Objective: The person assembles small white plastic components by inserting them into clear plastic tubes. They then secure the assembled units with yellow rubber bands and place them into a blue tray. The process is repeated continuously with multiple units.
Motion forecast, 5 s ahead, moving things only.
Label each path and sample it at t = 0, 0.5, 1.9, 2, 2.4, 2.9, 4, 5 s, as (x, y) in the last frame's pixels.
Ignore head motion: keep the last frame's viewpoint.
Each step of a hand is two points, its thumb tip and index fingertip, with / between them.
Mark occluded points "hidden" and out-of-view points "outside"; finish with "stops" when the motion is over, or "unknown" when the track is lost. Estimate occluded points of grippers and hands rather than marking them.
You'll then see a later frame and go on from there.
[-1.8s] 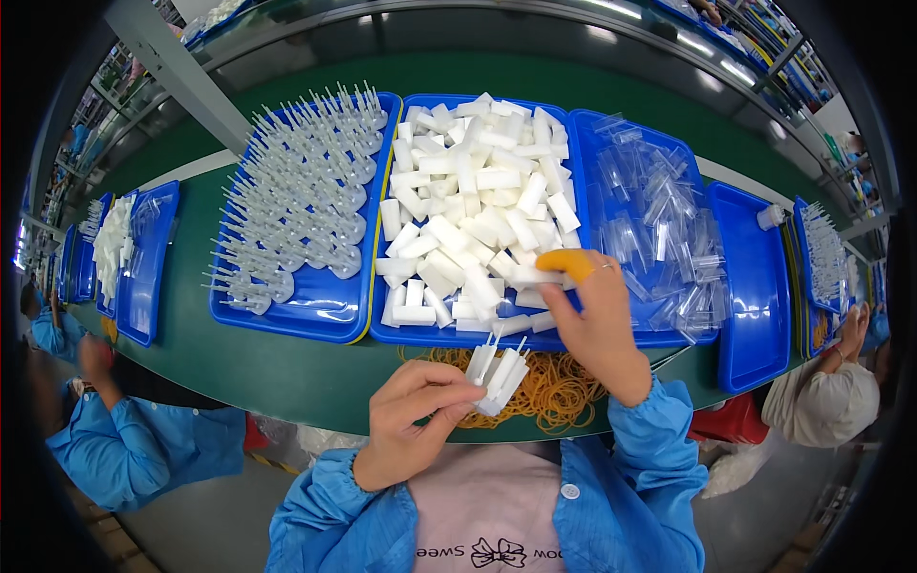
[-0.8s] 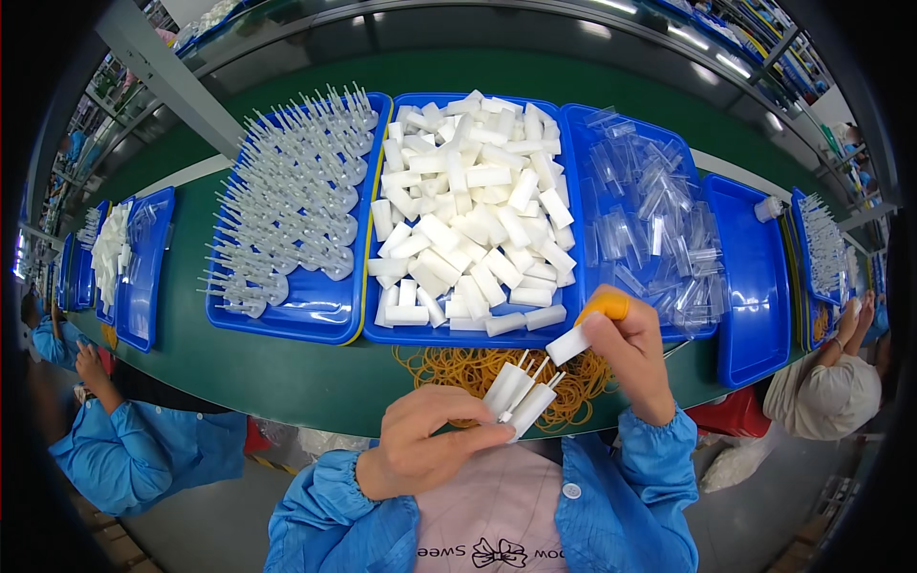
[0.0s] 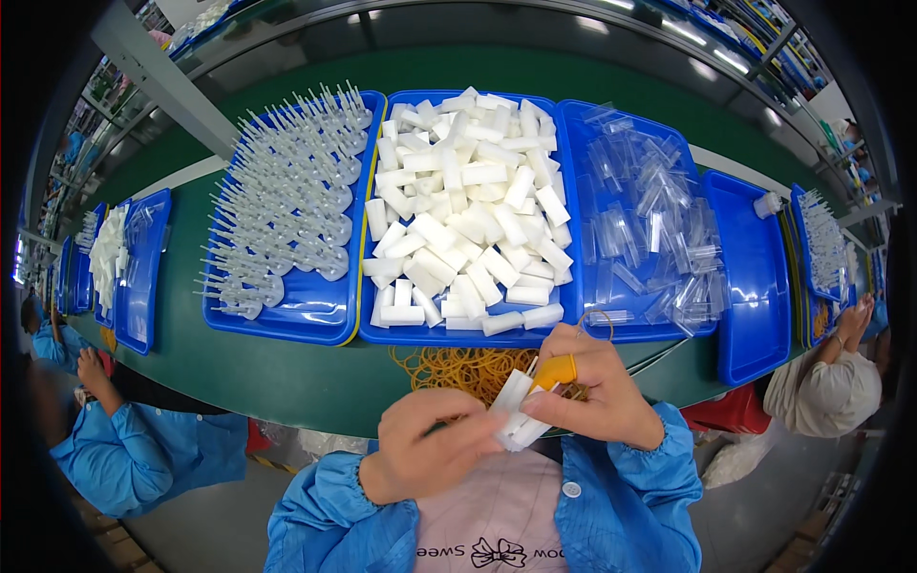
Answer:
pronged plastic holder with white inserts: (519, 414) (498, 391) (505, 392) (507, 392) (507, 395) (496, 378) (516, 383) (489, 360)
clear plastic tube: hidden hidden (560, 374) (562, 375) (561, 376) (553, 379) (530, 388) (497, 375)
left hand: (498, 439)/(498, 410) (492, 430)/(490, 356) (500, 434)/(499, 377) (501, 436)/(499, 378) (500, 434)/(512, 394) (482, 414)/(466, 340) (493, 413)/(490, 360) (460, 395)/(457, 340)
right hand: (526, 408)/(536, 396) (603, 304)/(612, 289) (559, 399)/(588, 343) (556, 401)/(588, 347) (556, 404)/(585, 349) (558, 394)/(572, 347) (542, 403)/(559, 373) (621, 332)/(612, 304)

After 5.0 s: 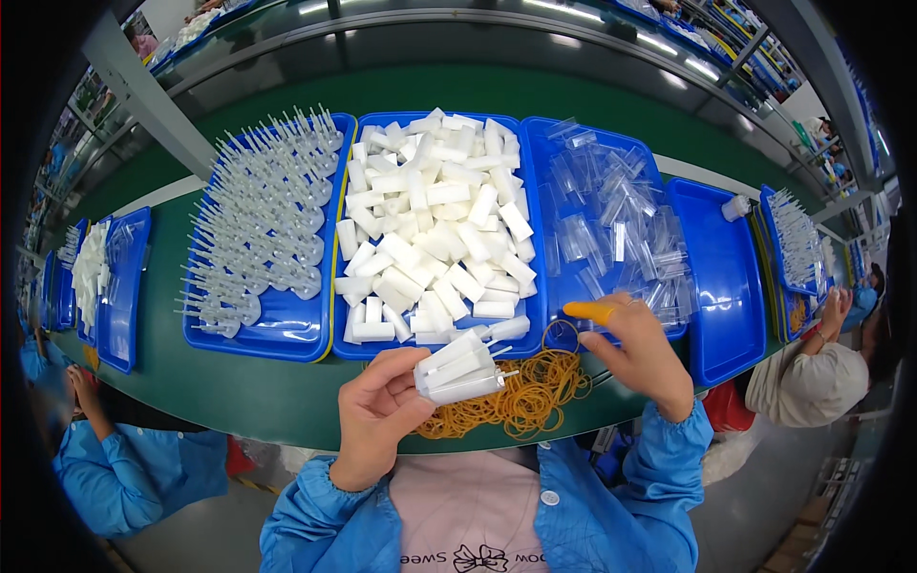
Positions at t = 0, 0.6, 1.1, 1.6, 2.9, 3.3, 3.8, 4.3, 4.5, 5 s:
pronged plastic holder with white inserts: (457, 371) (456, 372) (468, 382) (486, 399) (476, 387) (492, 404) (472, 383) (474, 385) (477, 388) (488, 391)
clear plastic tube: hidden (590, 372) (606, 356) (551, 370) (529, 388) (507, 416) (481, 399) (483, 401) (486, 403) hidden
clear plastic tube: hidden hidden hidden hidden hidden hidden hidden (588, 308) (587, 326) (544, 363)
left hand: (431, 406)/(426, 353) (428, 406)/(426, 353) (445, 416)/(429, 351) (468, 441)/(462, 383) (456, 417)/(449, 369) (469, 434)/(462, 385) (443, 411)/(439, 367) (443, 413)/(441, 369) (449, 416)/(445, 373) (468, 434)/(455, 392)
right hand: (588, 340)/(577, 313) (577, 384)/(583, 361) (610, 364)/(617, 325) (551, 382)/(553, 326) (553, 389)/(562, 365) (527, 420)/(537, 399) (585, 296)/(600, 269) (576, 314)/(582, 284) (591, 325)/(595, 302) (568, 337)/(571, 338)

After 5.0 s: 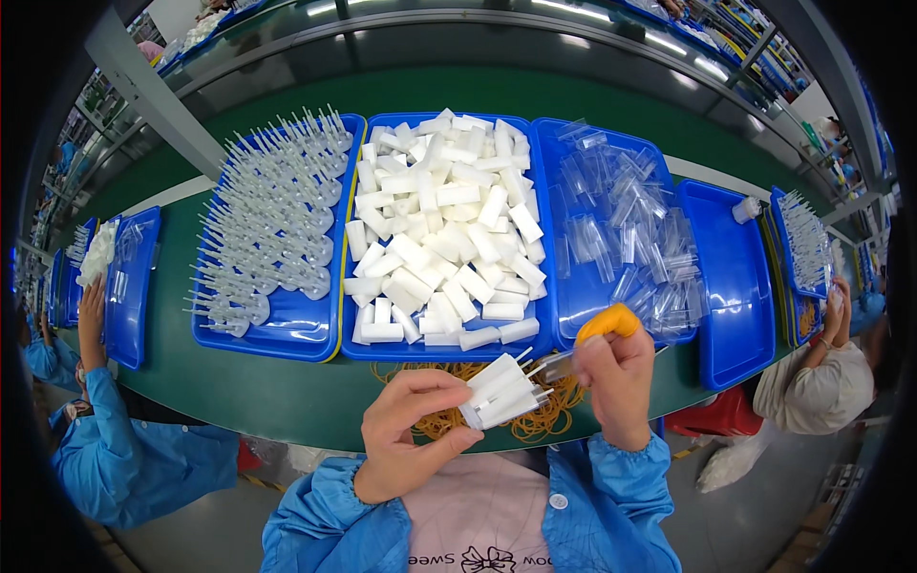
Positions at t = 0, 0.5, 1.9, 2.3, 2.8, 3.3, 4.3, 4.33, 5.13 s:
clear plastic tube: (555, 367) (545, 380) (533, 400) (524, 386) (511, 408) (502, 396) hidden hidden hidden
left hand: (476, 436)/(464, 394) (482, 433)/(489, 383) (484, 433)/(484, 389) (470, 420)/(462, 372) (478, 430)/(466, 380) (470, 415)/(460, 370) (480, 434)/(468, 393) (479, 434)/(468, 393) (488, 440)/(485, 384)
right hand: (579, 341)/(581, 341) (562, 356)/(570, 352) (559, 386)/(573, 367) (567, 386)/(572, 354) (534, 411)/(545, 385) (603, 286)/(613, 249) (570, 368)/(593, 310) (567, 371)/(590, 315) (578, 382)/(606, 331)

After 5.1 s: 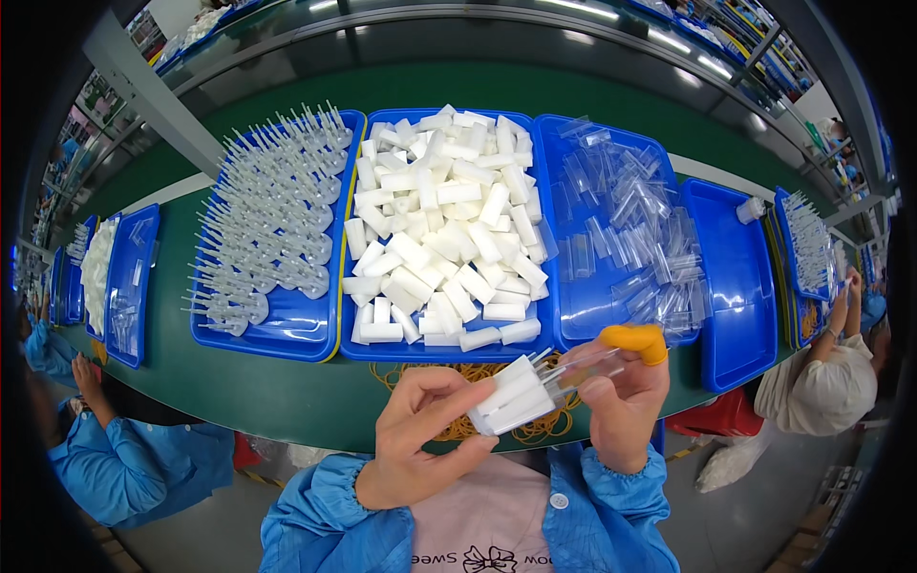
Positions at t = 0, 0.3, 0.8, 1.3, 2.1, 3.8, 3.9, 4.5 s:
pronged plastic holder with white inserts: (509, 398) (518, 406) (493, 370) (502, 408) (467, 377) (511, 426) (512, 427) (515, 457)
clear plastic tube: (580, 371) (576, 377) (546, 378) (514, 420) (476, 390) hidden hidden hidden
clear plastic tube: hidden hidden hidden hidden hidden (575, 434) (575, 434) (539, 430)
left hand: (487, 443)/(485, 387) (497, 447)/(506, 394) (469, 409)/(459, 361) (477, 443)/(469, 393) (444, 410)/(432, 365) (495, 472)/(508, 422) (494, 471)/(509, 425) (504, 445)/(545, 410)
right hand: (580, 386)/(609, 333) (569, 392)/(602, 340) (580, 381)/(585, 344) (543, 418)/(556, 395) (561, 249)/(575, 242) (586, 450)/(611, 405) (585, 448)/(610, 402) (555, 451)/(551, 384)

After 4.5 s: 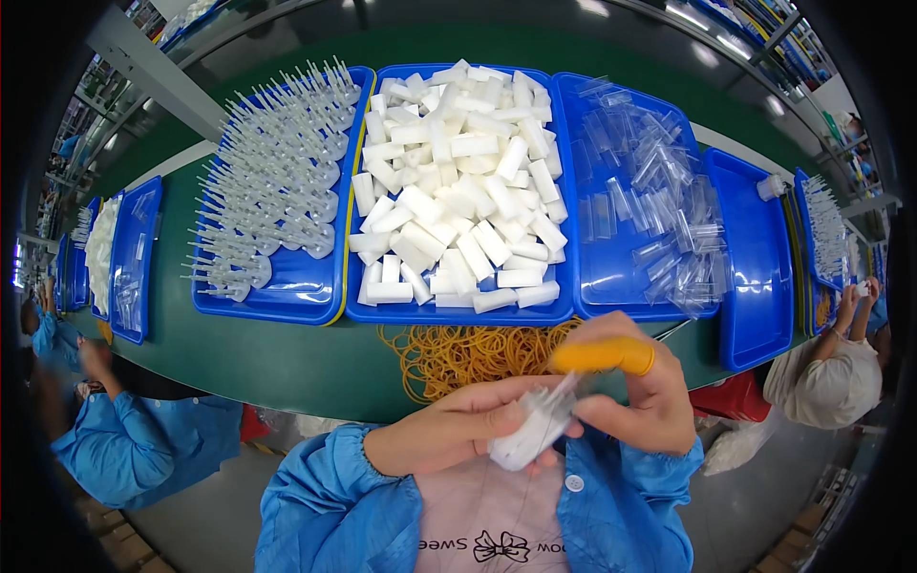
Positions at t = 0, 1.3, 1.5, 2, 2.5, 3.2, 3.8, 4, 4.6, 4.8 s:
pronged plastic holder with white inserts: (530, 428) (416, 370) (411, 370) (418, 372) (427, 377) (491, 430) (493, 414) (494, 411) (506, 410) (490, 382)
yellow rubber band: hidden hidden (611, 323) (600, 317) (661, 342) (532, 407) (530, 454) (554, 415) (555, 403) (525, 375)
left hand: (520, 415)/(563, 379) (431, 389)/(458, 322) (457, 399)/(453, 330) (468, 404)/(456, 339) (475, 412)/(468, 346) (524, 461)/(533, 400) (523, 438)/(533, 392) (525, 434)/(529, 383) (537, 433)/(536, 391) (526, 403)/(519, 356)
right hand: (574, 423)/(573, 349) (588, 321)/(599, 307) (605, 317)/(619, 305) (615, 310)/(621, 308) (688, 305)/(664, 311) (584, 404)/(511, 353) (509, 539)/(496, 519) (546, 535)/(531, 510) (618, 371)/(536, 352) (581, 401)/(524, 390)

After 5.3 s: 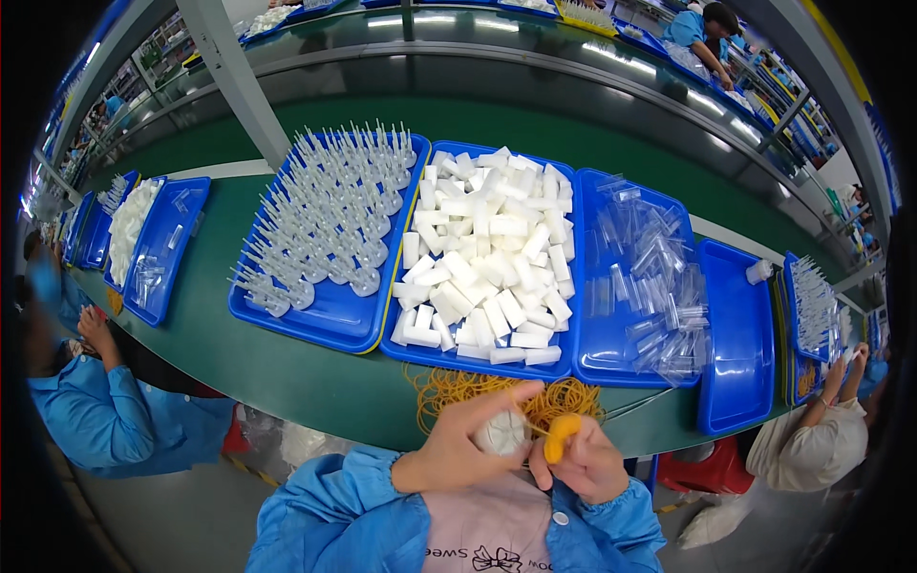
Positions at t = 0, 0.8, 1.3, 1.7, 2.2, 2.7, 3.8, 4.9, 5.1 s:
pronged plastic holder with white inserts: (500, 431) (485, 424) (484, 430) (493, 418) (494, 411) (499, 422) (491, 393) (471, 402) (473, 401)
yellow rubber band: (537, 428) (550, 443) (563, 424) (549, 401) (556, 397) (543, 446) (495, 387) (474, 411) (478, 406)
metal tweezers: (635, 404) (635, 404) (635, 404) (635, 404) (635, 404) (635, 404) (635, 404) (646, 425) (674, 397)
left hand: (523, 443)/(532, 386) (496, 447)/(518, 411) (518, 474)/(516, 422) (529, 455)/(527, 409) (532, 442)/(532, 394) (515, 438)/(506, 349) (468, 373)/(522, 358) (463, 403)/(494, 391) (460, 394)/(492, 370)
right hand: (576, 444)/(544, 457) (594, 445)/(603, 457) (681, 378)/(642, 420) (637, 361)/(619, 370) (671, 384)/(621, 338) (516, 476)/(558, 367) (570, 423)/(575, 389) (658, 422)/(658, 416) (668, 416)/(673, 407)

